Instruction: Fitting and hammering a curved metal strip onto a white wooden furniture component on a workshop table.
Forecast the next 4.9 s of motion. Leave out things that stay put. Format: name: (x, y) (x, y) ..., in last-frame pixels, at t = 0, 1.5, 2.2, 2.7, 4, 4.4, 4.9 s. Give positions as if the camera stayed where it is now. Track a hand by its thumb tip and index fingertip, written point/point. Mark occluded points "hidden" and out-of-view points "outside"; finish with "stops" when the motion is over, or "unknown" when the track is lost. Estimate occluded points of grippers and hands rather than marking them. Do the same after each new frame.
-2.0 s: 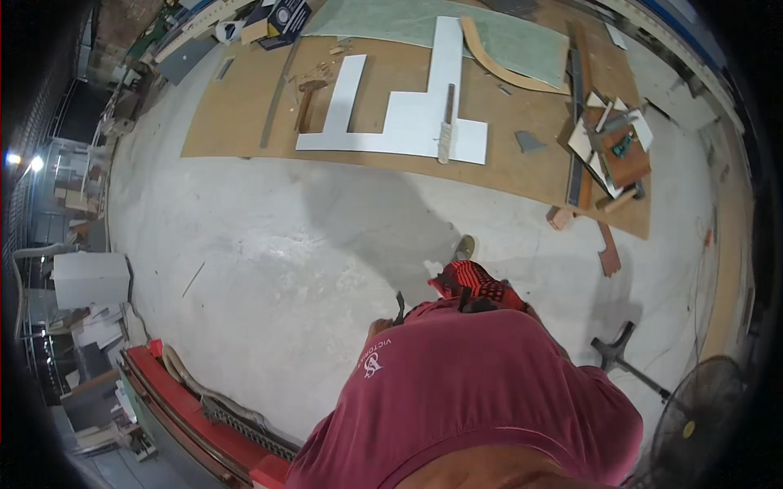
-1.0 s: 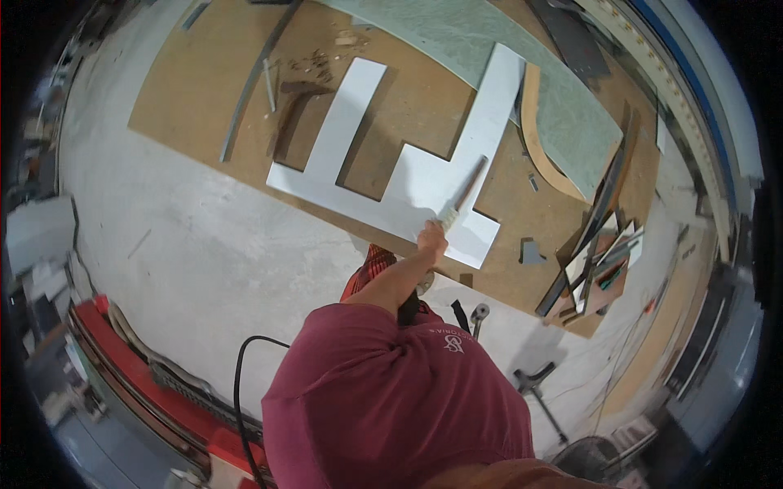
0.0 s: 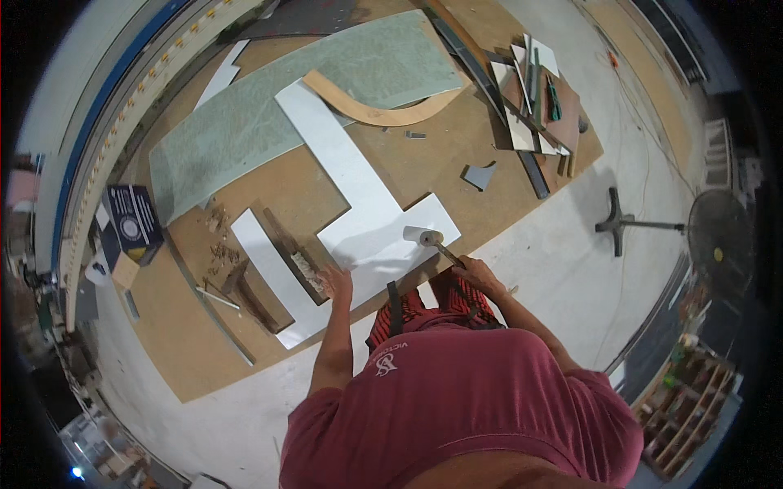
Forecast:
steel hammer with black grip: (455, 260) (558, 286) (556, 288) (554, 286) (514, 279) (505, 283) (502, 291)
wide long dark gray strip: (495, 104) (483, 101) (483, 101) (467, 104) (361, 245) (348, 243) (331, 255)
left hand: (343, 271)/(321, 264) (528, 189)/(513, 188) (527, 185)/(508, 183) (519, 189)/(499, 188) (300, 335)/(292, 328) (271, 311)/(267, 310) (336, 258)/(330, 247)
right hand: (454, 269)/(460, 264) (556, 289)/(555, 294) (553, 293)/(553, 296) (551, 292)/(552, 295) (508, 284)/(515, 286) (498, 290)/(503, 292) (500, 299)/(506, 297)

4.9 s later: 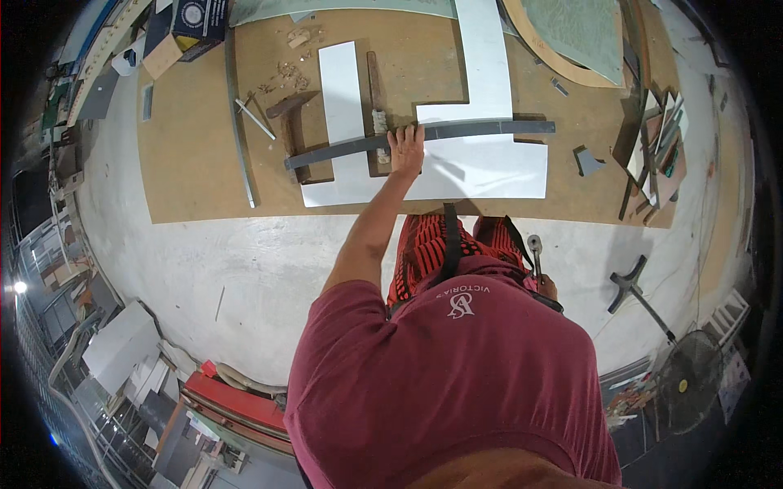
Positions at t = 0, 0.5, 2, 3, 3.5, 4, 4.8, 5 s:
steel hammer with black grip: (538, 271) (538, 270) (530, 281) (530, 204) (532, 201) (543, 224) (581, 270) (586, 278)
wide long dark gray strip: (414, 134) (416, 151) (420, 149) (426, 148) (428, 147) (454, 147) stops
left hand: (419, 140)/(420, 127) (413, 158)/(416, 146) (411, 150)/(411, 141) (408, 149)/(408, 143) (404, 149)/(406, 143) (455, 129)/(451, 119) (588, 144)/(581, 140) (601, 165)/(596, 160)
right hand: (534, 277)/(537, 278) (532, 275)/(535, 276) (523, 287)/(526, 287) (526, 200)/(527, 202) (527, 195)/(527, 200) (541, 220)/(540, 224) (576, 275)/(574, 275) (583, 279)/(581, 283)

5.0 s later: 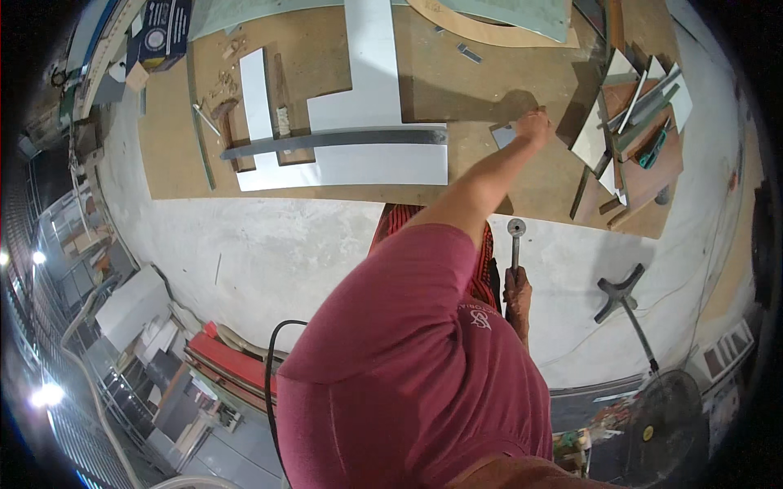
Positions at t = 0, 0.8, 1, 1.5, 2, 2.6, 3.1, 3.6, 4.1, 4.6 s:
steel hammer with black grip: (515, 269) (462, 228) (454, 222) (443, 201) (435, 192) (438, 190) (442, 193) (438, 191) (461, 221) (505, 256)
wide long dark gray strip: (323, 139) (298, 153) (300, 152) (301, 151) (300, 152) (305, 149) (308, 148) (303, 150) (310, 149) (292, 156)
left hand: (545, 122)/(539, 117) (428, 128)/(429, 123) (429, 131)/(431, 126) (432, 134)/(431, 127) (430, 135)/(430, 127) (427, 136)/(427, 126) (426, 135)/(427, 125) (430, 134)/(430, 127) (422, 134)/(425, 121) (461, 80)/(455, 72)
right hand: (508, 270)/(508, 274) (453, 225)/(457, 232) (444, 218)/(448, 226) (432, 196)/(436, 205) (426, 187)/(434, 196) (430, 185)/(434, 192) (431, 188)/(437, 193) (428, 188)/(433, 194) (453, 218)/(458, 223) (499, 258)/(500, 261)

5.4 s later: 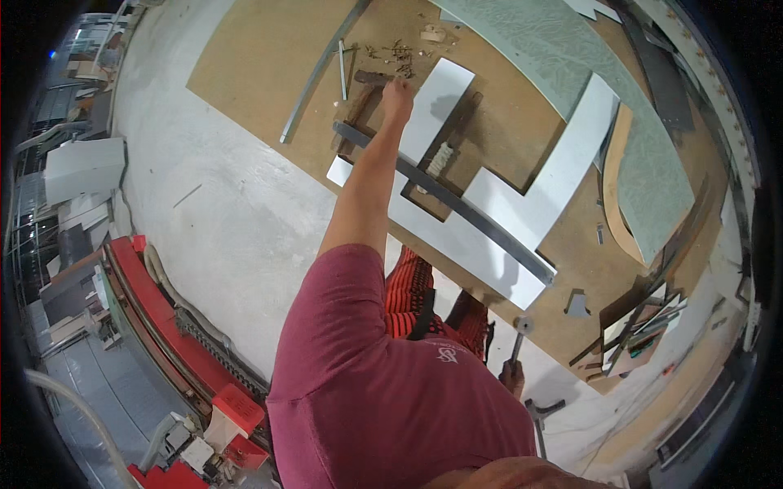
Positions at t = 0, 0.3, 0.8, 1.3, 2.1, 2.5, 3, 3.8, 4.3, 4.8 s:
steel hammer with black grip: (514, 357) (474, 355) (455, 353) (443, 352) (487, 365) (511, 322) (507, 309) (486, 357) stops
wide long dark gray strip: (447, 197) (447, 197) (447, 197) (447, 197) (457, 201) (456, 201) (455, 201) (455, 205) (450, 213) (463, 226)
left hand: (409, 85)/(409, 87) (430, 59)/(428, 61) (463, 51)/(453, 54) (492, 113)/(490, 112) (514, 243)/(512, 237) (515, 251)/(517, 247) (511, 235)/(513, 231) (482, 237)/(490, 223) (478, 240)/(485, 231) (478, 262)/(479, 258)
right hand: (507, 362)/(505, 367) (468, 356)/(467, 359) (450, 350)/(447, 356) (438, 350)/(437, 354) (482, 364)/(482, 368) (506, 320)/(502, 326) (506, 303)/(501, 309) (482, 354)/(477, 356) (478, 349)/(476, 352) (476, 350)/(476, 350)

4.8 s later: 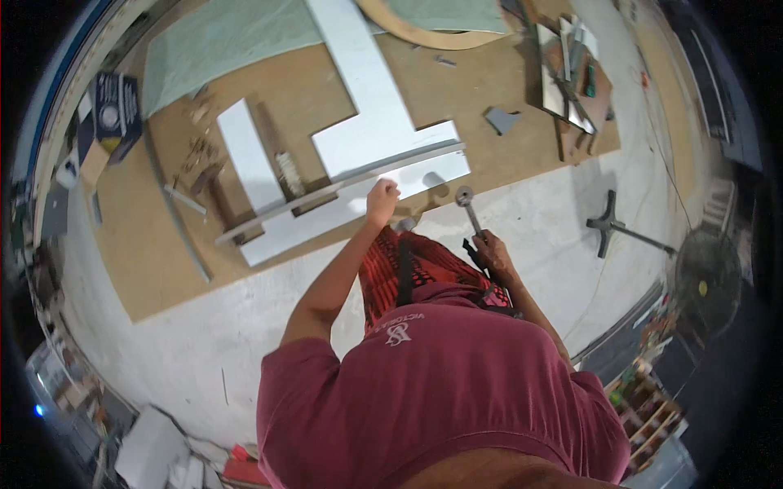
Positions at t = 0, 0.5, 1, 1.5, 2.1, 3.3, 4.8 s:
steel hammer with black grip: (481, 235) (481, 235) (503, 250) (521, 253) (540, 240) (533, 247) (474, 267)
wide long dark gray strip: (343, 185) (343, 185) (343, 185) (351, 183) (332, 164) (321, 160) (321, 160)
left hand: (393, 189)/(391, 186) (413, 177)/(408, 173) (402, 151)/(401, 152) (448, 165)/(453, 159) (427, 124)/(433, 120) (507, 69)/(505, 72) (297, 212)/(298, 214)
right hand: (472, 240)/(475, 240) (477, 236)/(478, 241) (499, 251)/(498, 257) (519, 254)/(519, 258) (538, 240)/(537, 248) (529, 247)/(530, 252) (468, 271)/(470, 274)

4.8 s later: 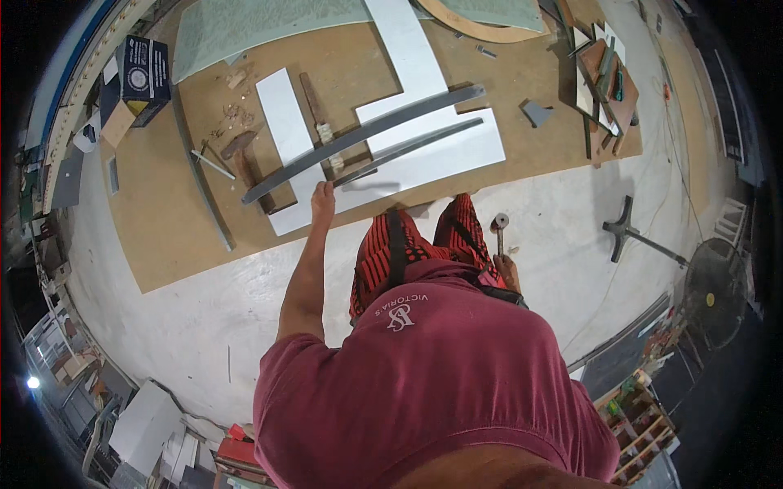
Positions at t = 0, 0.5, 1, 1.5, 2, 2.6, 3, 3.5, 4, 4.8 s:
steel hammer with black grip: (500, 253) (496, 252) (504, 239) (522, 225) (521, 238) (502, 238) (503, 241) (496, 203) (470, 153) (470, 159)
thin dark gray strip: (406, 149) (384, 149) (387, 146) (387, 146) (387, 146) (386, 147) (389, 146) (387, 146) (382, 148) (381, 149)
left hand: (329, 183)/(330, 186) (310, 185)/(312, 183) (409, 165)/(411, 164) (450, 179)/(447, 179) (466, 182)/(463, 177) (439, 122)/(436, 121) stops
right hand: (495, 256)/(496, 260) (489, 253)/(490, 259) (500, 238)/(501, 245) (518, 224)/(518, 229) (516, 236)/(515, 244) (499, 238)/(496, 245) (498, 240)/(496, 246) (491, 201)/(493, 209) (464, 153)/(468, 162) (464, 158)/(467, 163)

